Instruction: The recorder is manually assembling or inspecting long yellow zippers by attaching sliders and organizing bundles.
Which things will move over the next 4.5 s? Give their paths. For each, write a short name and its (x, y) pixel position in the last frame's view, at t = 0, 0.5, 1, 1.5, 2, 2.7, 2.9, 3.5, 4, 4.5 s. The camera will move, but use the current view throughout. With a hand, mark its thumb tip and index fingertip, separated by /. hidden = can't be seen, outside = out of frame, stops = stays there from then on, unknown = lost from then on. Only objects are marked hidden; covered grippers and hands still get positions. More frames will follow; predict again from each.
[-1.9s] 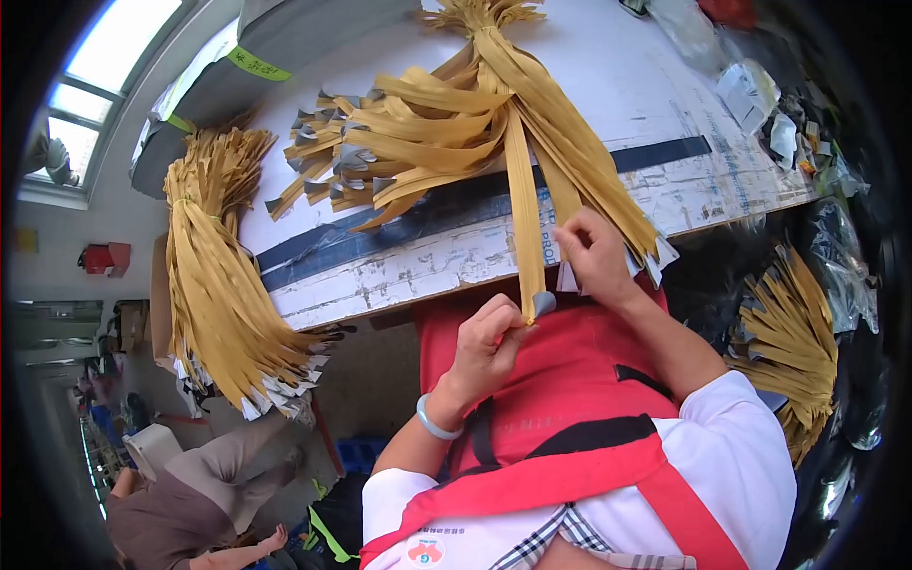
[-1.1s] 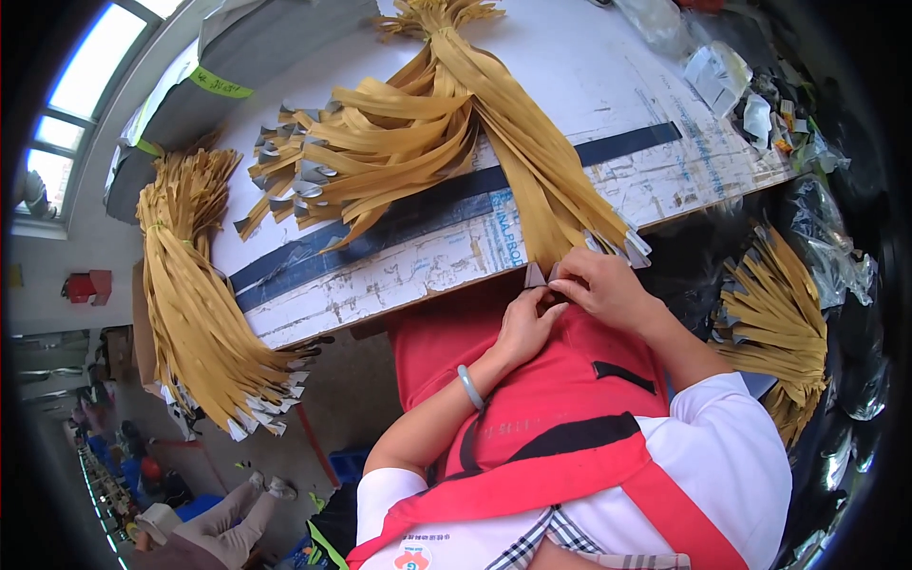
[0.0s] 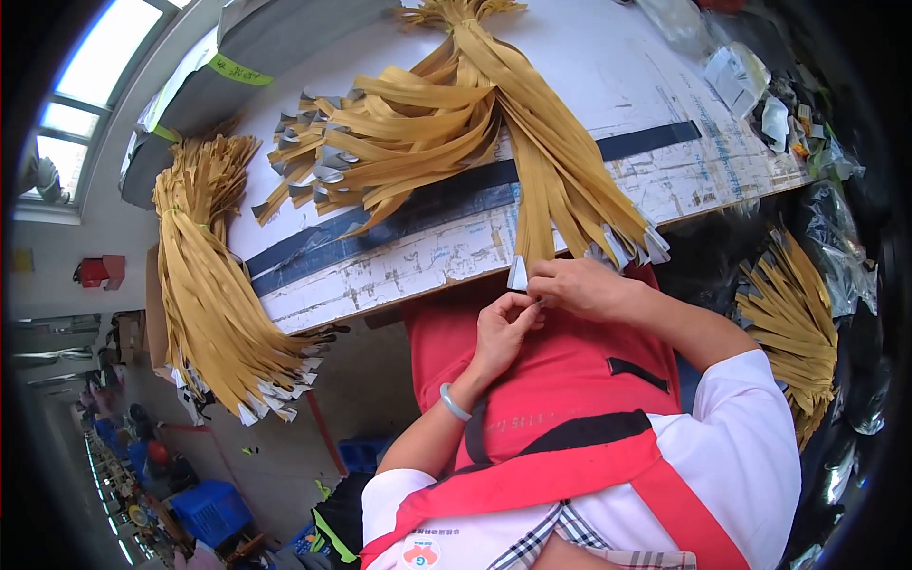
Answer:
yellow zipper with grey end tab: (530, 178) (525, 160) (517, 151) (513, 151) (508, 153) hidden hidden hidden hidden hidden
yellow zipper with grey end tab: hidden hidden hidden hidden hidden hidden (536, 165) (518, 159) (504, 150) (502, 153)
left hand: (535, 305)/(537, 303) (519, 288)/(516, 280) (510, 281)/(508, 274) (492, 254)/(487, 255) (506, 281)/(499, 283) (453, 292)/(454, 287) (520, 293)/(521, 286) (529, 294)/(535, 281) (516, 288)/(510, 277) (516, 271)/(504, 262)
right hand: (544, 307)/(544, 296) (530, 282)/(535, 276) (524, 280)/(524, 271) (500, 258)/(510, 254) (511, 269)/(519, 273) (615, 221)/(621, 208) (575, 241)/(577, 251) (533, 261)/(539, 272) (531, 288)/(526, 268) (523, 264)/(532, 260)

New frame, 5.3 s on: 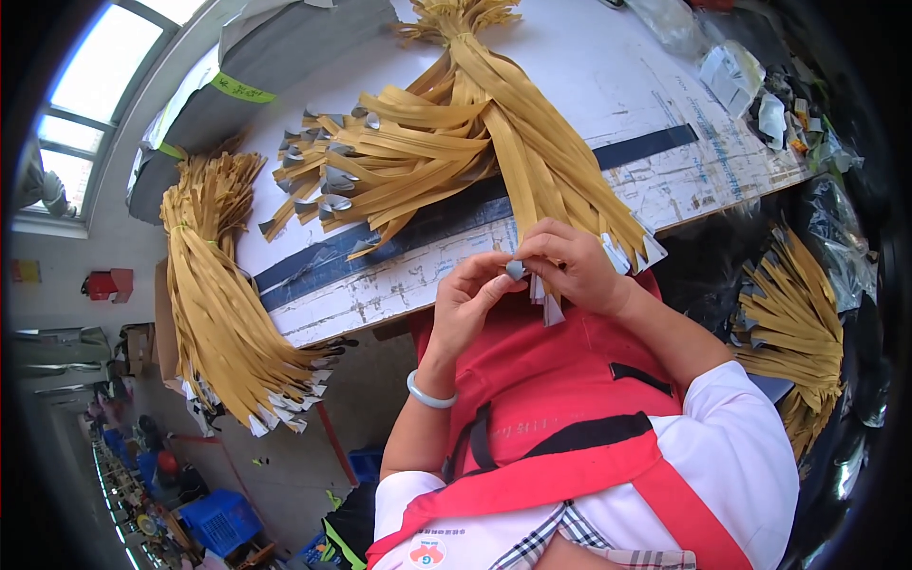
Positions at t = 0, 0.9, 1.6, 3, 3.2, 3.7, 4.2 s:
yellow zipper with grey end tab: (512, 164) (427, 122) hidden hidden hidden hidden hidden
yellow zipper with grey end tab: hidden (533, 198) (507, 172) (504, 165) (508, 166) (429, 161) hidden
left hand: (509, 277)/(507, 268) (409, 281)/(408, 270) (532, 320)/(528, 300) (495, 277)/(487, 266) (503, 289)/(500, 280) (300, 275)/(287, 271) (535, 299)/(542, 289)
right hand: (526, 264)/(522, 254) (566, 309)/(576, 303) (544, 299)/(541, 285) (524, 276)/(523, 270) (521, 263)/(521, 264) (553, 260)/(560, 263) (555, 297)/(556, 292)

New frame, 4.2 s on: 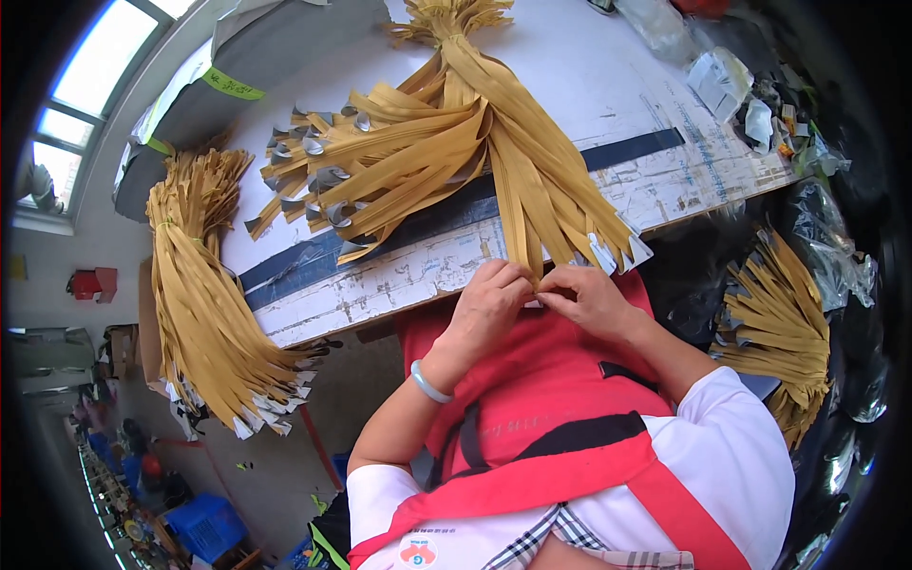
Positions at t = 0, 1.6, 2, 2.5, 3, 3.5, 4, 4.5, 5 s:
yellow zipper with grey end tab: (506, 178) (494, 161) (494, 161) (481, 165) (414, 145) hidden hidden hidden hidden
yellow zipper with grey end tab: hidden hidden hidden (519, 183) (517, 185) (509, 185) (511, 188) (501, 180) (506, 172)
left hand: (524, 298)/(531, 288) (504, 274)/(497, 266) (494, 259)/(493, 241) (446, 263)/(434, 271) (518, 314)/(534, 292) (495, 300)/(506, 300) (507, 315)/(512, 308) (490, 300)/(487, 302) (497, 293)/(494, 290)
right hand: (544, 296)/(545, 291) (507, 267)/(516, 264) (510, 254)/(514, 249) (533, 221)/(538, 229) (547, 281)/(553, 276) (544, 284)/(545, 278) (535, 294)/(536, 288) (513, 297)/(512, 289) (512, 299)/(512, 295)

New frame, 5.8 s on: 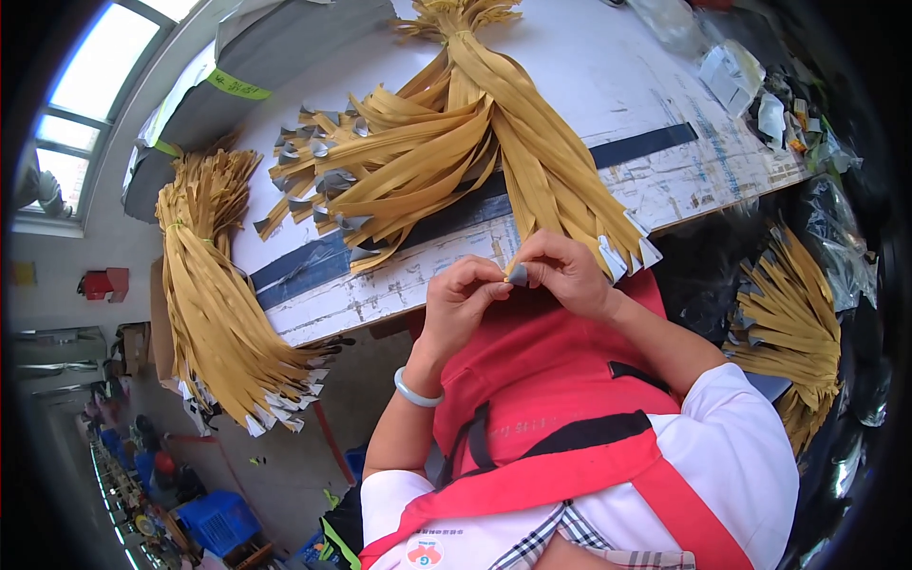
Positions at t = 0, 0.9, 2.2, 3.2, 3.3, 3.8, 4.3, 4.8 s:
yellow zipper with grey end tab: (514, 174) (431, 157) hidden hidden hidden hidden hidden hidden
yellow zipper with grey end tab: hidden (528, 185) (495, 172) (497, 167) (496, 167) (434, 156) hidden hidden
yellow zipper with grey end tab: hidden hidden hidden hidden hidden hidden (546, 173) (523, 172)
left hand: (504, 287)/(504, 272) (566, 301)/(559, 287) (496, 315)/(489, 309) (487, 289)/(483, 281) (489, 290)/(484, 285) (310, 278)/(309, 274) (543, 302)/(549, 290) (559, 298)/(563, 289)
right hand: (524, 265)/(524, 264) (549, 272)/(556, 268) (508, 312)/(508, 305) (498, 271)/(498, 268) (500, 268)/(502, 268) (573, 221)/(576, 231) (605, 259)/(609, 254) (562, 273)/(563, 277)

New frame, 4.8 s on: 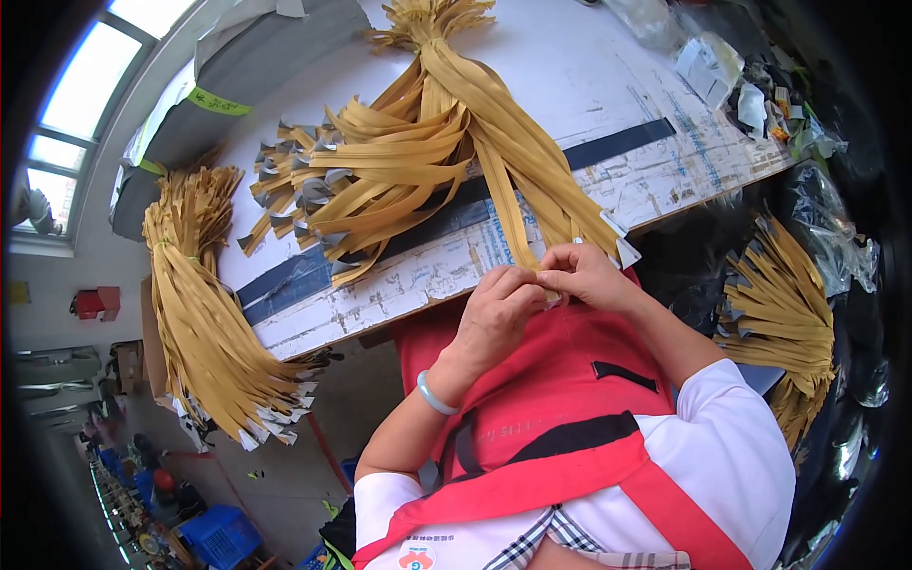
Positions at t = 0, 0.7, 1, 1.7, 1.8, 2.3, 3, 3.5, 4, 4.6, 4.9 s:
yellow zipper with grey end tab: (496, 178) (482, 167) (481, 167) (478, 167) (482, 166) (419, 171) hidden hidden hidden hidden hidden
yellow zipper with grey end tab: hidden hidden hidden hidden hidden hidden (533, 186) (536, 192) (477, 174) (467, 161) (473, 159)
left hand: (537, 302)/(541, 293) (500, 293)/(499, 284) (498, 299)/(497, 288) (476, 276)/(477, 251) (474, 280)/(478, 269) (317, 277)/(313, 274) (526, 310)/(525, 305) (544, 321)/(543, 311) (499, 339)/(493, 332) (480, 306)/(474, 297) (466, 288)/(462, 285)
right hand: (540, 277)/(542, 280) (513, 293)/(511, 282) (504, 286)/(506, 280) (495, 254)/(491, 248) (496, 261)/(493, 260) (551, 232)/(558, 241) (578, 268)/(573, 253) (569, 291)/(573, 292) (504, 324)/(501, 309) (484, 300)/(491, 295) (478, 288)/(484, 284)

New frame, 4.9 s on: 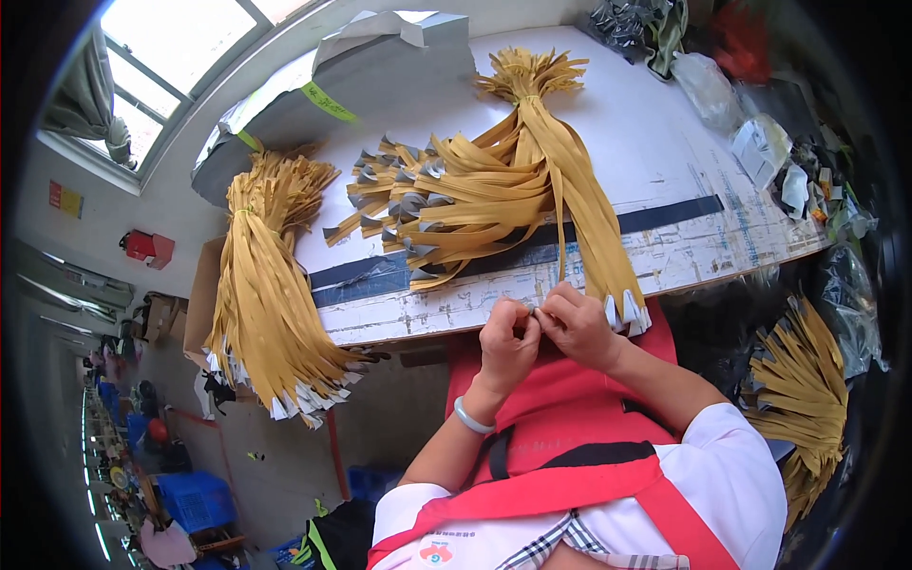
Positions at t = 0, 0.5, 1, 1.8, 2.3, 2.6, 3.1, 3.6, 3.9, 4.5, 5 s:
yellow zipper with grey end tab: (559, 207) (563, 215) (462, 163) stops
yellow zipper with grey end tab: hidden hidden (588, 227) (558, 206) (559, 209) (554, 211) (499, 214) hidden hidden hidden hidden
yellow zipper with grey end tab: hidden hidden hidden hidden hidden hidden (593, 218) (576, 222) (570, 222) (567, 215) (561, 213)
left hand: (530, 314)/(529, 309) (540, 335)/(537, 335) (458, 313)/(457, 306) (560, 304)/(555, 302) (545, 293)/(540, 285) (541, 306)/(540, 303) (399, 283)/(397, 276) (590, 353)/(591, 332) (570, 344)/(563, 330) (553, 337)/(552, 323) (545, 330)/(541, 321)
right hand: (541, 314)/(547, 312) (560, 314)/(567, 316) (635, 329)/(630, 321) (571, 310)/(570, 302) (560, 287)/(562, 281) (561, 292)/(562, 293) (636, 301)/(643, 298) (606, 317)/(604, 329) (576, 322)/(574, 331) (561, 333)/(564, 332) (552, 330)/(557, 325)

